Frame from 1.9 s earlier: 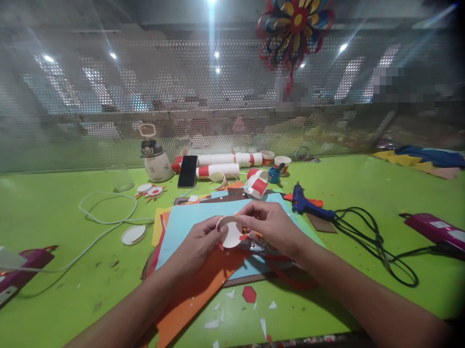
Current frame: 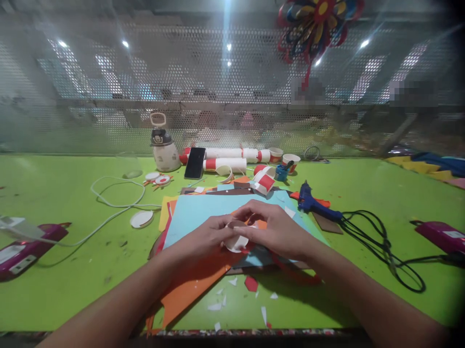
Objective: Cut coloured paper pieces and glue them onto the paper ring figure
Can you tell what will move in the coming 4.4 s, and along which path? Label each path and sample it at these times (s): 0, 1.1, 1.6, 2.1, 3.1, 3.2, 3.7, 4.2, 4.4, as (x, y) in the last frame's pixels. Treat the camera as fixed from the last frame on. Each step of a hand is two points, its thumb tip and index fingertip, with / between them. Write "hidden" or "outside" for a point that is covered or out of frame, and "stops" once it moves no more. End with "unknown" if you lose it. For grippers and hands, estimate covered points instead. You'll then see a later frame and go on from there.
white paper disc with red tabs: (237, 238) (241, 246) (238, 243) (235, 232) (239, 239) (239, 240) (242, 247) (239, 248) (235, 244)
left hand: (247, 233)/(251, 239) (248, 237)/(243, 255) (244, 235)/(242, 247) (231, 214)/(238, 228) (243, 226)/(241, 239) (243, 228)/(243, 240) (242, 234)/(245, 246) (240, 236)/(245, 245) (240, 234)/(238, 243)
right hand: (238, 228)/(235, 224) (234, 231)/(238, 227) (237, 218)/(236, 220) (238, 224)/(242, 225) (236, 224)/(236, 227) (235, 224)/(237, 229) (233, 226)/(241, 231) (232, 222)/(242, 231) (239, 210)/(245, 224)

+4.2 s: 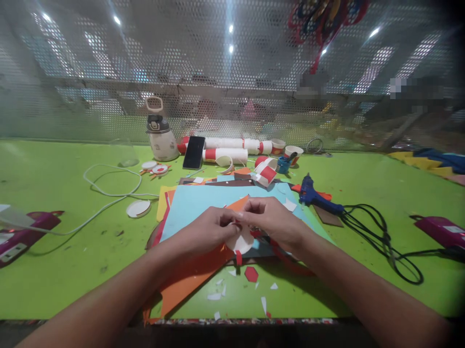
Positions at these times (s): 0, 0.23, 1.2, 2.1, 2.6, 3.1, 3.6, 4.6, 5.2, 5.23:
white paper disc with red tabs: (240, 240) (236, 235) (238, 211) (234, 224) (236, 224) (236, 226) (235, 229) (234, 207) stops
left hand: (241, 228)/(246, 237) (242, 225)/(239, 235) (237, 203)/(229, 205) (239, 212)/(238, 216) (239, 213)/(240, 219) (241, 215)/(241, 222) (242, 217)/(238, 221) (235, 202)/(232, 209) (236, 199)/(238, 204) (236, 199)/(239, 204)
right hand: (234, 213)/(243, 222) (242, 201)/(247, 216) (250, 200)/(252, 210) (237, 214)/(234, 215) (235, 212)/(238, 217) (231, 214)/(241, 217) (233, 211)/(240, 216) (242, 202)/(246, 212) (245, 200)/(246, 210) (245, 200)/(247, 210)

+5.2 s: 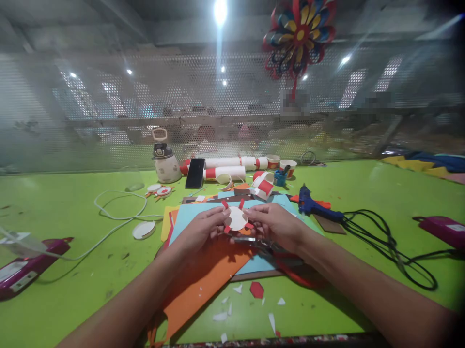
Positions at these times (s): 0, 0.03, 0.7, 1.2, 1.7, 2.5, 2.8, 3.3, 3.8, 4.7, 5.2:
white paper disc with red tabs: (235, 219) (236, 220) (239, 219) (245, 228) (245, 228) (244, 227) (243, 225) (242, 225) (239, 222) (243, 227) (240, 221)
left hand: (234, 211)/(237, 216) (234, 211)/(238, 216) (233, 216)/(240, 213) (239, 220)/(250, 220) (240, 221)/(250, 221) (238, 219)/(247, 221) (238, 218)/(244, 220) (237, 217)/(245, 219) (233, 213)/(242, 215) (240, 220)/(244, 219) (236, 215)/(240, 214)
right hand: (242, 211)/(245, 221) (242, 211)/(245, 221) (245, 207)/(251, 225) (248, 204)/(252, 213) (245, 209)/(250, 216) (246, 209)/(252, 217) (246, 208)/(252, 216) (245, 207)/(251, 216) (248, 200)/(248, 208) (244, 206)/(250, 218) (249, 201)/(252, 210)

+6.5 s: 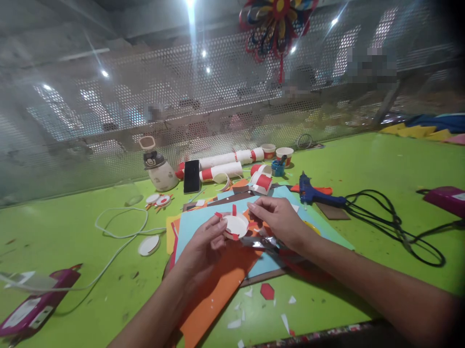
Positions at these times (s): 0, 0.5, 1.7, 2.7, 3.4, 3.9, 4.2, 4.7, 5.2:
white paper disc with red tabs: (235, 226) (236, 226) (237, 228) (206, 210) (145, 264) (140, 271) (137, 274) stops
yellow-handled scissors: (307, 227) (307, 227) (307, 227) (307, 227) (307, 227) (307, 227) (307, 227) (307, 227) (279, 240)
left hand: (229, 220)/(237, 215) (230, 221)/(236, 216) (229, 222)/(236, 218) (199, 203)/(205, 208) (150, 258)/(152, 261) (141, 263)/(137, 265) (122, 273)/(120, 271) (134, 285)/(131, 284) (186, 287)/(179, 290)
right hand: (248, 205)/(253, 218) (248, 205)/(254, 218) (250, 206)/(253, 213) (255, 194)/(263, 204) (261, 203)/(270, 211) (272, 197)/(277, 206) (270, 201)/(276, 209) (262, 216)/(261, 219) (297, 250)/(290, 245)

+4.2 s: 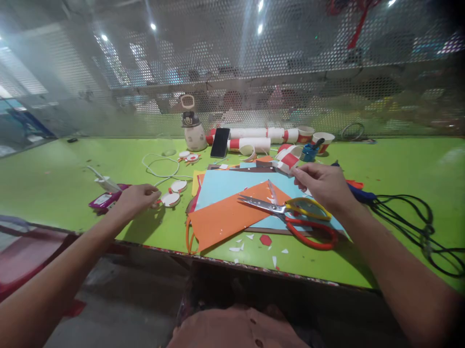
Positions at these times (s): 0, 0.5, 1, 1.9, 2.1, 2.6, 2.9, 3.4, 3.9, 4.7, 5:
orange paper sheet: (231, 215) (231, 215) (229, 217) (219, 217) (214, 216) (222, 211) (196, 192) (220, 215) (223, 227) (239, 214) (235, 207)
large red-handled scissors: (287, 217) (287, 217) (286, 215) (299, 211) (310, 207) (299, 217) (305, 204) (297, 207) stops
yellow-handled scissors: (291, 206) (291, 206) (290, 205) (301, 200) (309, 197) (302, 210) (310, 199) (300, 199) stops
left hand: (161, 194)/(159, 195) (171, 201)/(167, 202) (205, 216)/(199, 218) (200, 206)/(195, 210) (196, 204)/(191, 209) (201, 193)/(197, 194) (176, 185)/(176, 183) (201, 212)/(195, 213) unknown
right hand: (292, 171)/(295, 181) (279, 184)/(277, 188) (304, 218)/(298, 215) (306, 215)/(300, 198) (313, 208)/(307, 194) (310, 220)/(305, 205) (317, 207)/(316, 193) (304, 209)/(307, 197) (247, 259)/(234, 257) (271, 240)/(259, 236) (268, 234)/(264, 241)

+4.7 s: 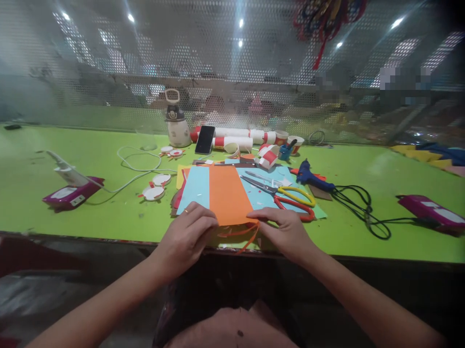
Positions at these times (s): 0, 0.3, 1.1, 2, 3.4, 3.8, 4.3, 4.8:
orange paper sheet: (229, 197) (224, 193) (223, 186) (224, 184) (228, 186) stops
large red-handled scissors: (277, 196) (277, 196) (277, 196) (277, 196) (312, 216) (309, 228) (297, 230) (298, 234)
left hand: (213, 229)/(219, 232) (217, 219)/(219, 224) (216, 212)/(214, 220) (214, 208)/(211, 215) (246, 219)/(242, 229) (241, 212)/(238, 222) (240, 211)/(236, 221) (241, 214)/(237, 225)
right hand: (256, 222)/(246, 218) (254, 218)/(250, 224) (243, 211)/(244, 215) (243, 204)/(244, 207) (326, 224)/(304, 209) (318, 233)/(295, 214) (306, 232)/(287, 219) (309, 237)/(293, 225)

